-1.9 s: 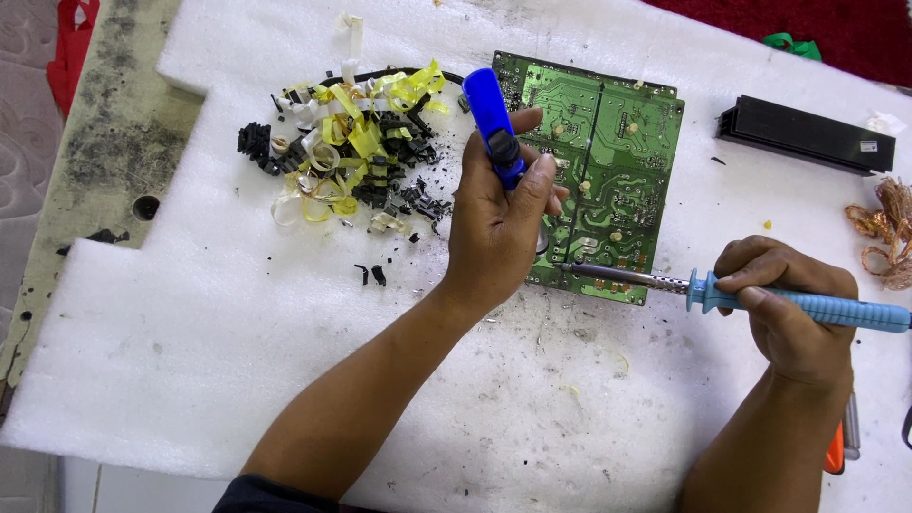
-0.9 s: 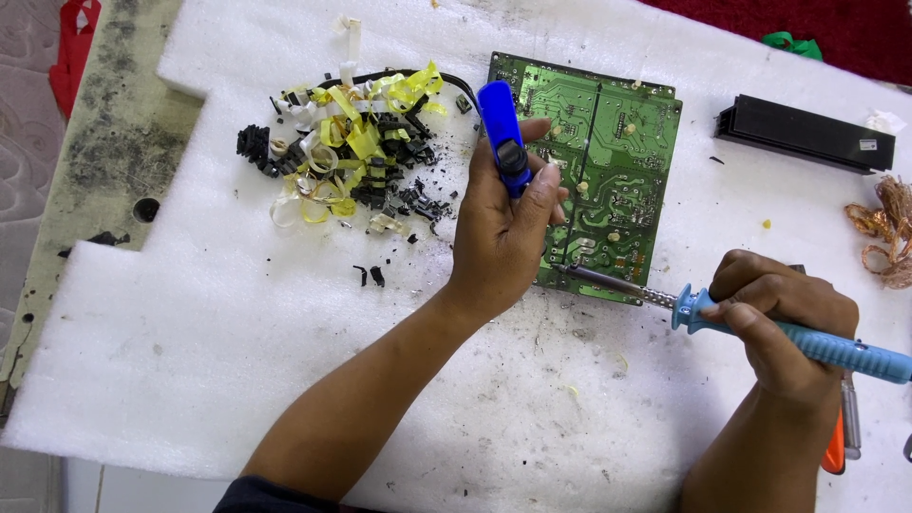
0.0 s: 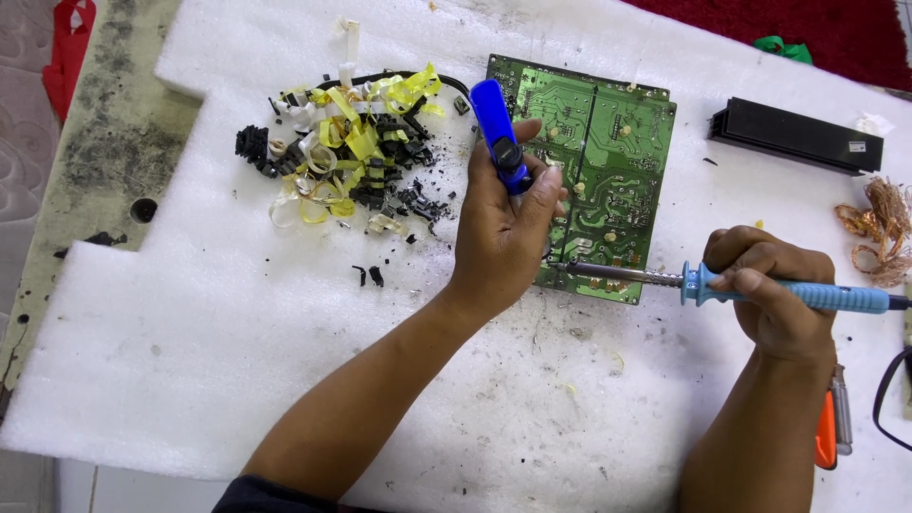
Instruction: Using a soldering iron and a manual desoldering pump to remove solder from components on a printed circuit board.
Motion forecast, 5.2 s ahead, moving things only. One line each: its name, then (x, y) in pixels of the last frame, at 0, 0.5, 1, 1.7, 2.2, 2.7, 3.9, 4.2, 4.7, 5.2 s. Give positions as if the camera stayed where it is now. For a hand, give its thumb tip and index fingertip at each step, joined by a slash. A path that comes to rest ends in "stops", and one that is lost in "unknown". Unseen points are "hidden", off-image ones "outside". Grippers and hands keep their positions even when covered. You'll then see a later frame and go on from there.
blue desoldering pump: (507, 160) (511, 162) (513, 166) (514, 167) (516, 167) (523, 172) (429, 155) (442, 183) (444, 151) (453, 142)
light blue soldering iron: (715, 286) (714, 289) (712, 300) (716, 278) (714, 272) (714, 280) (767, 243) (760, 243) (748, 246) (756, 240)
left hand: (551, 174)/(533, 126) (553, 180)/(537, 128) (558, 185)/(538, 133) (559, 186)/(542, 132) (558, 185)/(546, 135) (563, 194)/(549, 135) (479, 151)/(477, 190) (381, 157)/(475, 213) (451, 142)/(467, 104) (468, 135)/(477, 101)
right hand: (736, 276)/(717, 289) (735, 276)/(717, 293) (728, 295)/(712, 307) (737, 263)/(716, 282) (737, 250)/(716, 272) (737, 263)/(717, 281) (795, 239)/(779, 231) (799, 228)/(769, 231) (785, 246)/(758, 237) (763, 241)/(763, 220)

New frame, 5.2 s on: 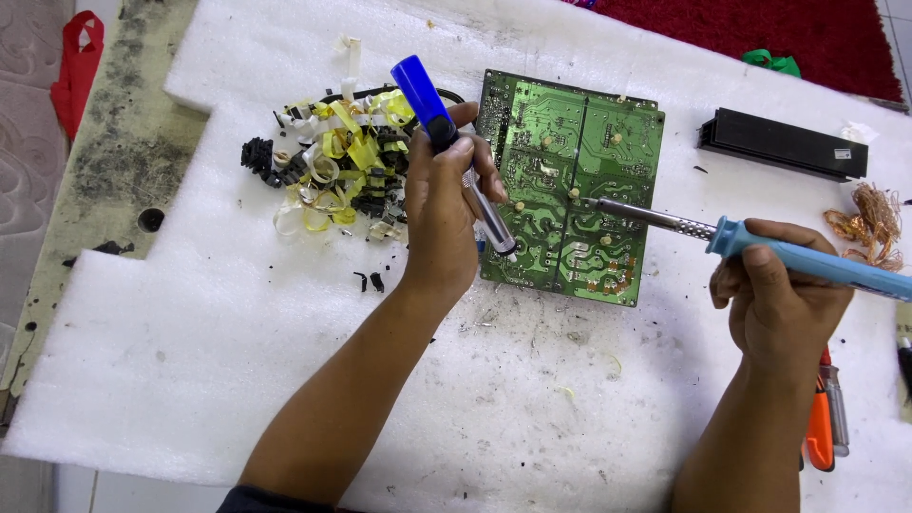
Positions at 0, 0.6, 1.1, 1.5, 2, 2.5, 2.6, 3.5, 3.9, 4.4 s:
blue desoldering pump: (452, 152) (502, 160) (507, 154) (514, 157) (514, 156) (516, 154) (515, 154) (520, 157) (523, 159) (513, 155)
light blue soldering iron: (745, 244) (724, 355) (681, 383) (666, 385) (666, 383) (630, 402) (629, 402) (617, 397) (633, 386) (691, 356)
left hand: (466, 145)/(474, 113) (530, 174)/(523, 126) (534, 172)/(521, 117) (538, 173)/(529, 119) (541, 174)/(526, 122) (544, 174)/(523, 121) (544, 174)/(522, 123) (547, 176)/(526, 123) (548, 179)/(532, 125) (538, 172)/(529, 121)
right hand: (752, 244)/(751, 225) (752, 348)/(738, 345) (695, 385)/(694, 375) (677, 390)/(683, 378) (679, 384)/(683, 376) (643, 396)/(649, 404) (638, 397)/(648, 409) (614, 383)/(633, 399) (632, 380)/(648, 395) (712, 345)/(706, 360)

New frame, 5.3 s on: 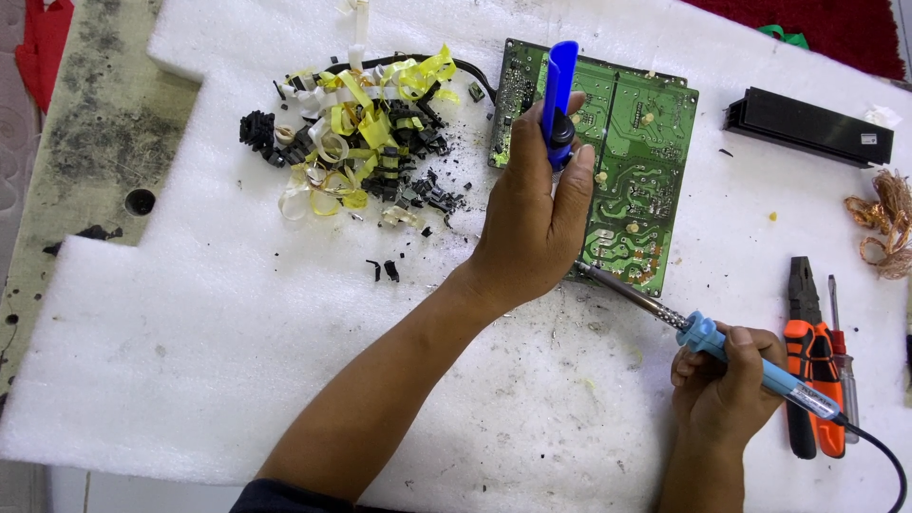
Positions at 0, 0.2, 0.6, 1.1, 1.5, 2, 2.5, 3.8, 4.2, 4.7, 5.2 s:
blue desoldering pump: (560, 137) (560, 137) (561, 138) (561, 138) (565, 140) (549, 139) (557, 146) (575, 160) (560, 146) (491, 130) (481, 124)
light blue soldering iron: (711, 341) (711, 340) (708, 354) (694, 375) (696, 367) (689, 375) (676, 381) (744, 341) (766, 335) (760, 331) (837, 217)
left hand: (587, 158)/(574, 98) (587, 157)/(574, 100) (589, 159)/(574, 102) (591, 161)/(574, 102) (592, 163)/(577, 104) (580, 157)/(569, 98) (589, 166)/(577, 110) (602, 181)/(595, 126) (584, 162)/(605, 146) (500, 113)/(519, 96) (509, 117)/(513, 93)
right hand: (737, 331)/(727, 341) (737, 331)/(724, 339) (729, 345)/(717, 357) (712, 363)/(723, 390) (718, 354)/(727, 383) (708, 368)/(719, 391) (696, 373)/(703, 384) (780, 336)/(756, 355) (808, 330)/(773, 342) (799, 325)/(764, 326) (888, 208)/(874, 214)

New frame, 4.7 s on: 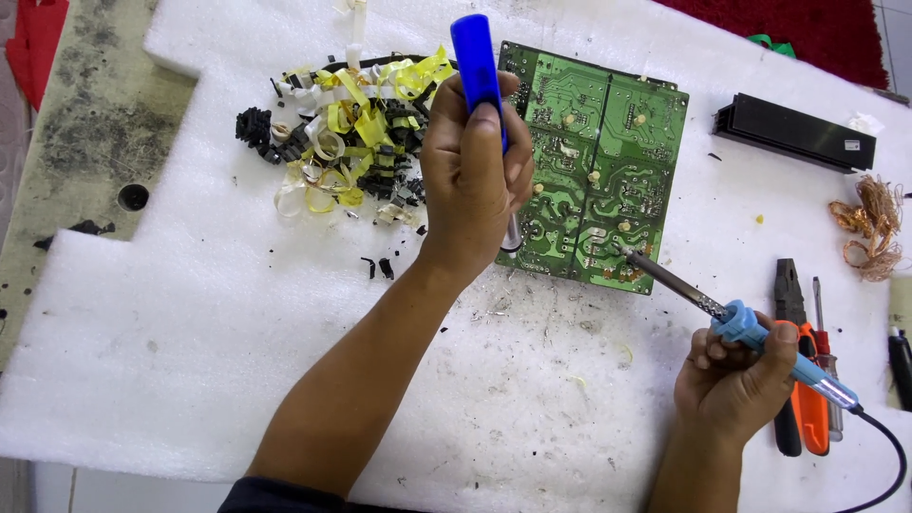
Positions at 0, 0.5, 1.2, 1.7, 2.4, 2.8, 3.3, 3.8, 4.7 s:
blue desoldering pump: (489, 128) (479, 123) (501, 123) (507, 125) (511, 128) (513, 129) (520, 136) stops
light blue soldering iron: (748, 331) (822, 219) (728, 222) (721, 219) (717, 209) (714, 206) (713, 214) (712, 216) (767, 207)
left hand: (497, 112)/(516, 95) (506, 116)/(510, 92) (547, 138)/(534, 115) (553, 138)/(541, 108) (555, 141)/(545, 113) (558, 145)/(548, 106) (555, 150)/(550, 109) (557, 155)/(552, 114) (545, 153)/(567, 130)
right hand: (786, 324)/(753, 326) (871, 211)/(857, 216) (779, 206)/(747, 210) (771, 206)/(737, 209) (749, 184)/(728, 196) (742, 183)/(723, 192) (743, 193)/(725, 199) (740, 196)/(724, 202) (813, 195)/(780, 198)

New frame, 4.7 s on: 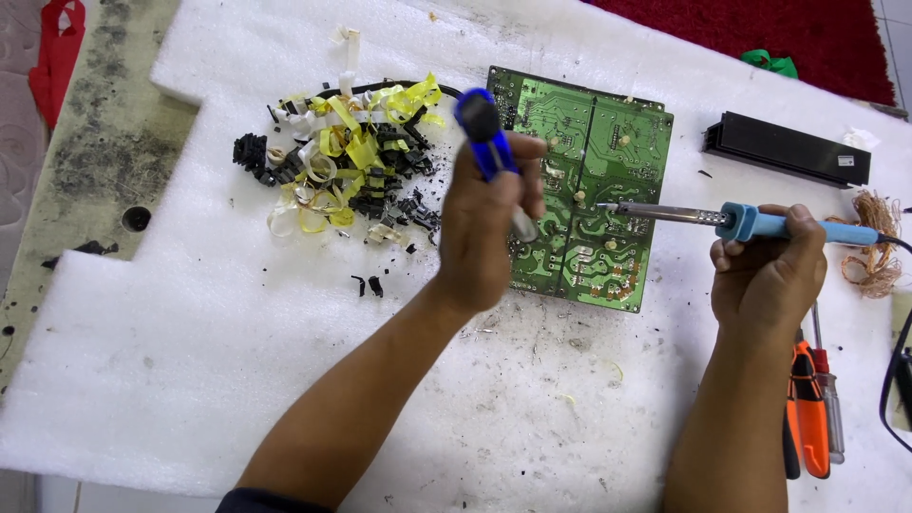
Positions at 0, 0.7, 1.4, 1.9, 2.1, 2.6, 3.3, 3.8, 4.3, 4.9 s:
blue desoldering pump: (496, 161) (442, 152) (473, 155) (484, 153) (488, 151) (481, 155) (493, 163) (520, 174) (439, 165) (438, 148)
light blue soldering iron: (751, 224) (718, 230) (696, 231) (697, 235) (696, 235) (695, 240) (694, 242) (746, 230) (713, 233) (702, 232)
left hand: (515, 177)/(536, 154) (437, 133)/(449, 90) (501, 162)/(489, 117) (512, 162)/(507, 120) (514, 156)/(500, 108) (510, 160)/(492, 114) (524, 172)/(507, 122) (553, 191)/(545, 161) (397, 139)/(471, 194) (433, 128)/(454, 111)
right hand: (794, 211)/(764, 215) (762, 209)/(728, 220) (736, 210)/(706, 220) (732, 211)/(709, 227) (724, 211)/(706, 223) (720, 220)/(710, 228) (719, 223)/(712, 229) (789, 215)/(759, 222) (754, 212)/(725, 225) (743, 211)/(715, 222)

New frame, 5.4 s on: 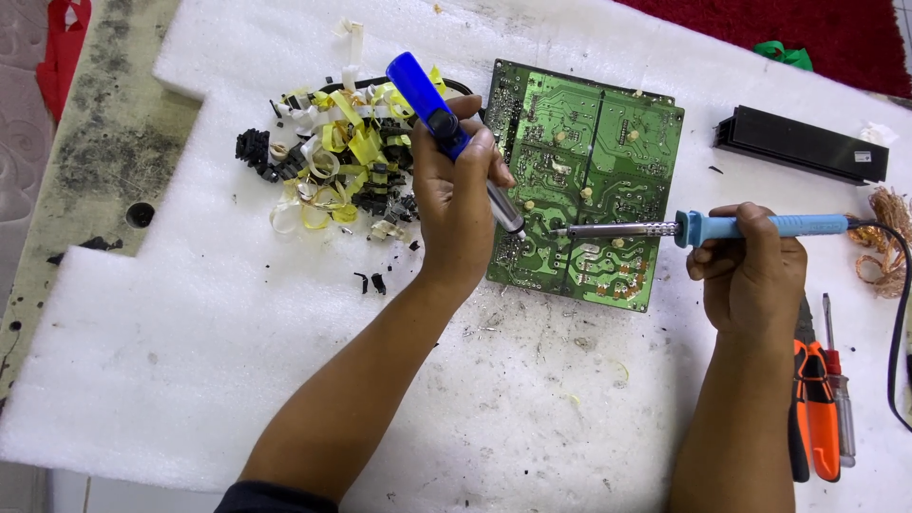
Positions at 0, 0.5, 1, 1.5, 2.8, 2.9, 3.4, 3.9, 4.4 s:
blue desoldering pump: (455, 141) (458, 141) (462, 141) (465, 143) (469, 145) (474, 147) (477, 152) (487, 159) (532, 180)
light blue soldering iron: (705, 228) (701, 229) (704, 229) (714, 230) (714, 240) (715, 240) (713, 241) (713, 244) (785, 228)
left hand: (485, 139)/(478, 108) (489, 142)/(480, 110) (495, 146)/(482, 112) (502, 152)/(488, 114) (500, 154)/(490, 115) (505, 154)/(497, 117) (507, 155)/(494, 111) (521, 166)/(504, 120) (563, 194)/(559, 166)
right hand: (747, 207)/(718, 218) (744, 207)/(716, 219) (747, 207)/(718, 219) (760, 210)/(730, 220) (744, 224)/(729, 232) (745, 225)/(729, 230) (744, 227)/(729, 234) (744, 231)/(730, 236) (830, 219)/(799, 225)

